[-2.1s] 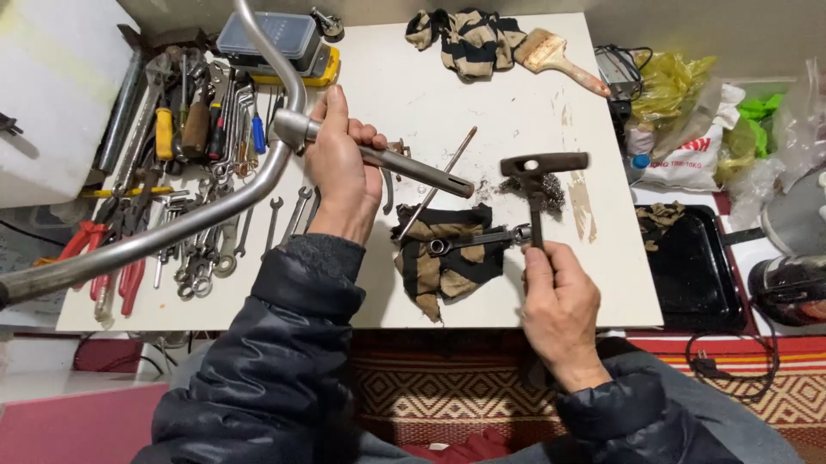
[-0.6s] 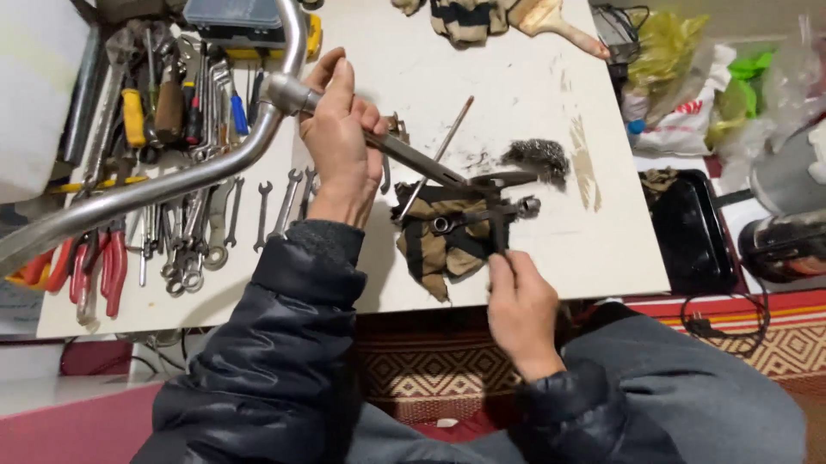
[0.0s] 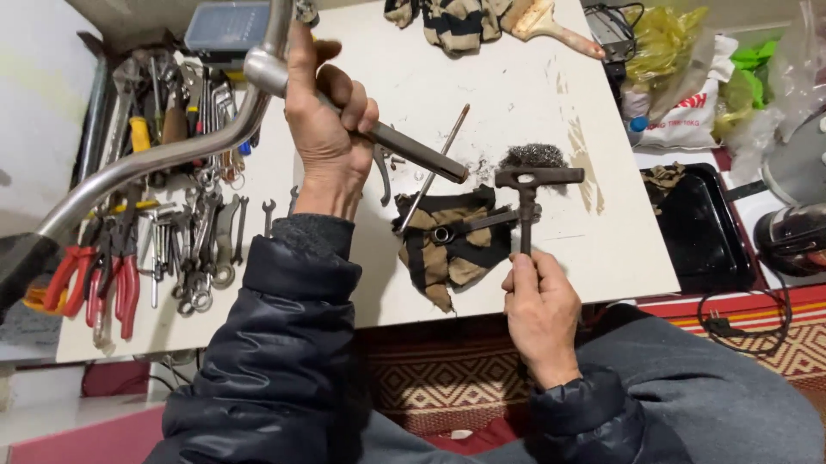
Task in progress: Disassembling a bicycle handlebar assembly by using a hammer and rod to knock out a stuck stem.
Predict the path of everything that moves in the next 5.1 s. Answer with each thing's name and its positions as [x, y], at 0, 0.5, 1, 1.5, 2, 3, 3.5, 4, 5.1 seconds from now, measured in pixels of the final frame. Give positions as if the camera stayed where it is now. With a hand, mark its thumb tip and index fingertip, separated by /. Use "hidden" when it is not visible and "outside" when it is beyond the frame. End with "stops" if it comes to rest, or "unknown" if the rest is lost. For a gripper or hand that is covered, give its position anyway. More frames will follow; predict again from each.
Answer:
chrome bicycle handlebar with stem: [265, 71] [271, 44] [270, 37] [278, 44] [271, 27] [264, 13] [265, 23] [292, 7] [301, 18]
dark metal hammer: [527, 235] [537, 222] [545, 215] [520, 226] [523, 223] [546, 216] [520, 227] [484, 195] [504, 225]
left hand: [297, 41]/[334, 48] [315, 7]/[325, 47] [317, 13]/[329, 52] [322, 18]/[323, 73] outside/[302, 70] outside/[290, 69] [290, 5]/[296, 67] [304, 14]/[301, 71] [362, 31]/[354, 49]
right hand: [521, 263]/[508, 259] [525, 250]/[517, 242] [530, 242]/[517, 250] [509, 255]/[500, 256] [516, 254]/[509, 254] [534, 252]/[516, 248] [507, 253]/[494, 260] [471, 206]/[449, 218] [497, 249]/[481, 244]

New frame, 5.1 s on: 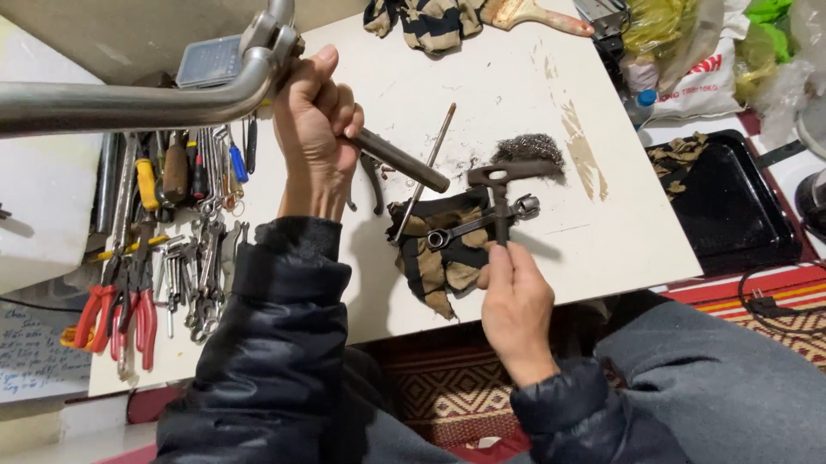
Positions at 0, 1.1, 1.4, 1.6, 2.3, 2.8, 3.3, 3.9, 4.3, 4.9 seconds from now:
chrome bicycle handlebar with stem: [267, 58] [277, 87] [272, 90] [274, 94] [266, 100] [257, 105] [257, 94] [240, 111] [239, 97] [227, 94]
dark metal hammer: [501, 229] [544, 222] [505, 229] [533, 240] [493, 237] [527, 226] [521, 228] [545, 226] [540, 218] [512, 249]
left hand: [328, 61]/[323, 79] [324, 75]/[327, 95] [325, 80]/[319, 90] [323, 83]/[325, 98] [311, 85]/[326, 88] [316, 84]/[325, 92] [312, 77]/[310, 101] [304, 86]/[302, 128] [301, 80]/[295, 128] [266, 73]/[283, 79]
right hand: [495, 255]/[481, 251] [531, 250]/[522, 263] [497, 262]/[491, 258] [515, 266]/[505, 263] [490, 266]/[489, 267] [520, 253]/[513, 266] [511, 258]/[503, 261] [532, 254]/[519, 256] [529, 246]/[517, 252] [506, 276]/[496, 272]

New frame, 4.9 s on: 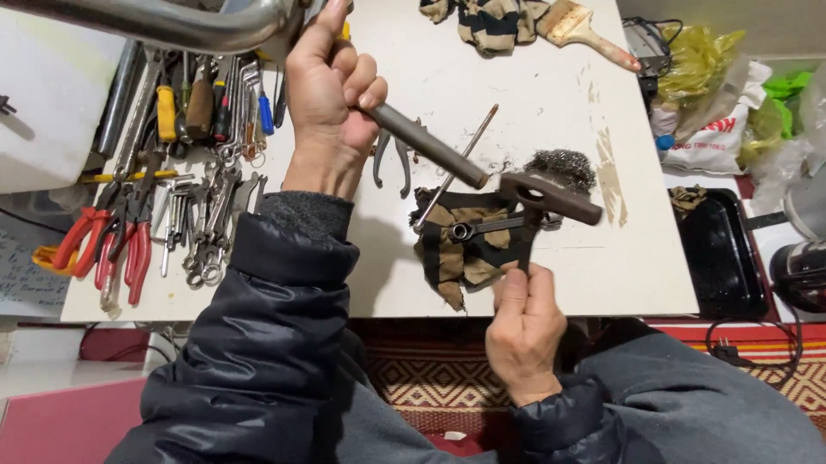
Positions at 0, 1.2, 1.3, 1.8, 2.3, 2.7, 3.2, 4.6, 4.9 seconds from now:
chrome bicycle handlebar with stem: [281, 19] [247, 26] [235, 26] [236, 42] [235, 42] [245, 43] [250, 51] [252, 45] [261, 38]
dark metal hammer: [525, 251] [555, 223] [545, 217] [541, 224] [513, 224] [520, 221] [513, 227] [625, 232] [619, 211]
left hand: [329, 9]/[345, 20] [297, 8]/[299, 64] [289, 15]/[295, 71] [282, 32]/[283, 46] [282, 24]/[286, 46] [290, 22]/[297, 48] [299, 24]/[306, 53] [301, 18]/[311, 67] [300, 13]/[319, 49]
right hand: [514, 276]/[503, 271] [540, 243]/[538, 241] [533, 239]/[533, 243] [537, 233]/[519, 228] [509, 240]/[486, 235] [518, 234]/[495, 229] [516, 234]/[493, 225] [598, 245]/[618, 203] [595, 236]/[589, 211]

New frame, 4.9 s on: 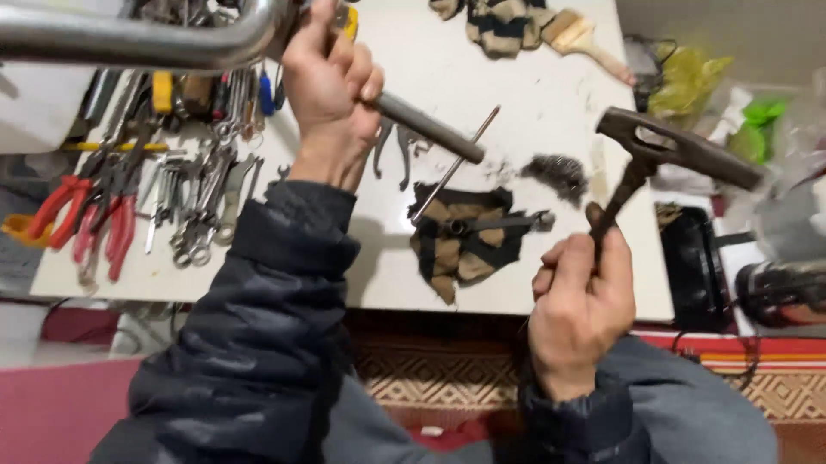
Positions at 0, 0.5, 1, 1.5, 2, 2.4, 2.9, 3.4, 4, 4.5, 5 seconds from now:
chrome bicycle handlebar with stem: [274, 23] [268, 41] [197, 62] [189, 60] [225, 78] [248, 100] [266, 76] [272, 26] [262, 6] outside outside
dark metal hammer: [607, 219] [545, 210] [500, 204] [486, 214] [485, 213] [499, 228] stops
long thin steel bolt rod: [456, 165] [456, 165] [456, 165] [456, 165] [456, 165] [456, 165] [456, 165] [456, 165] [456, 165] [453, 152] [426, 154]
left hand: [315, 3]/[331, 40] [312, 22]/[327, 61] [225, 28]/[259, 50] [236, 24]/[244, 52] [266, 38]/[265, 72] [274, 65]/[283, 97] [317, 81]/[319, 68] [342, 58]/[341, 49] [319, 52]/[332, 47] [351, 39]/[354, 37] [352, 27]/[358, 26]
right hand: [583, 241]/[578, 217] [529, 230]/[535, 219] [507, 214]/[508, 214] [496, 222]/[499, 216] [492, 225]/[498, 214] [431, 205]/[468, 138] [471, 187]/[472, 156] [466, 202]/[471, 164] [430, 213]/[426, 214] [423, 208]/[416, 212] [447, 198]/[432, 194]

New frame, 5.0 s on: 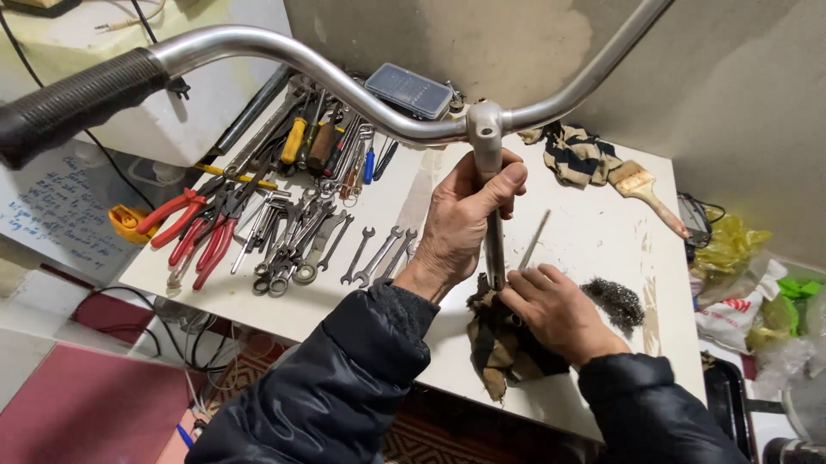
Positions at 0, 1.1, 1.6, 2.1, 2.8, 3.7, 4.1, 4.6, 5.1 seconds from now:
chrome bicycle handlebar with stem: [484, 124] [532, 155] [545, 164] [555, 167] [554, 160] [555, 161] [562, 165] stops
long thin steel bolt rod: [527, 258] hidden hidden [699, 69] [557, 168] [560, 177] [561, 181] [568, 181] [581, 166]
left hand: [523, 165]/[519, 161] [562, 207]/[552, 195] [566, 217]/[553, 201] [564, 224]/[563, 216] [571, 221]/[571, 204] [571, 226]/[572, 204] [578, 228]/[578, 206] stops

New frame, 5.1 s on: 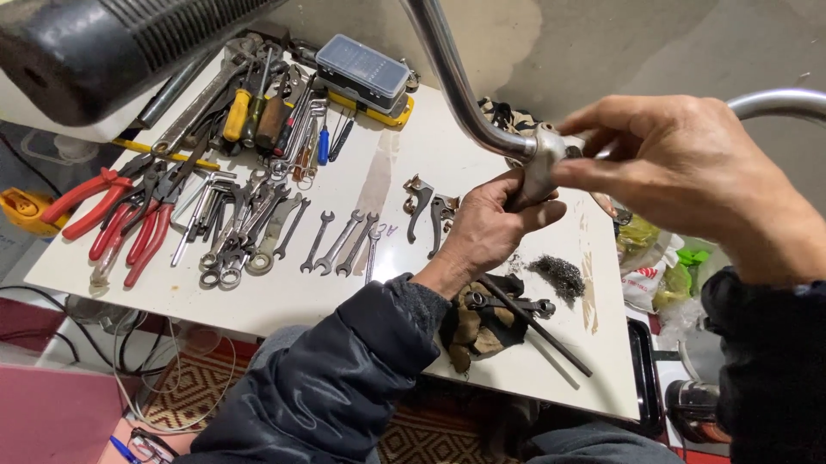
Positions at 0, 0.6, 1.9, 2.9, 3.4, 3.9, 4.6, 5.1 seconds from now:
long thin steel bolt rod: [572, 153] [577, 157] hidden hidden [571, 175] [574, 176] hidden hidden
left hand: [559, 215]/[552, 195] [561, 217]/[557, 198] [546, 183]/[564, 208] [557, 190]/[560, 216] stops
right hand: [572, 172]/[566, 137] [570, 185]/[568, 137] [572, 163]/[586, 154] [581, 192]/[578, 186] [582, 184]/[579, 182] [588, 187]/[579, 178] [584, 170]/[595, 187] [586, 169]/[597, 183]

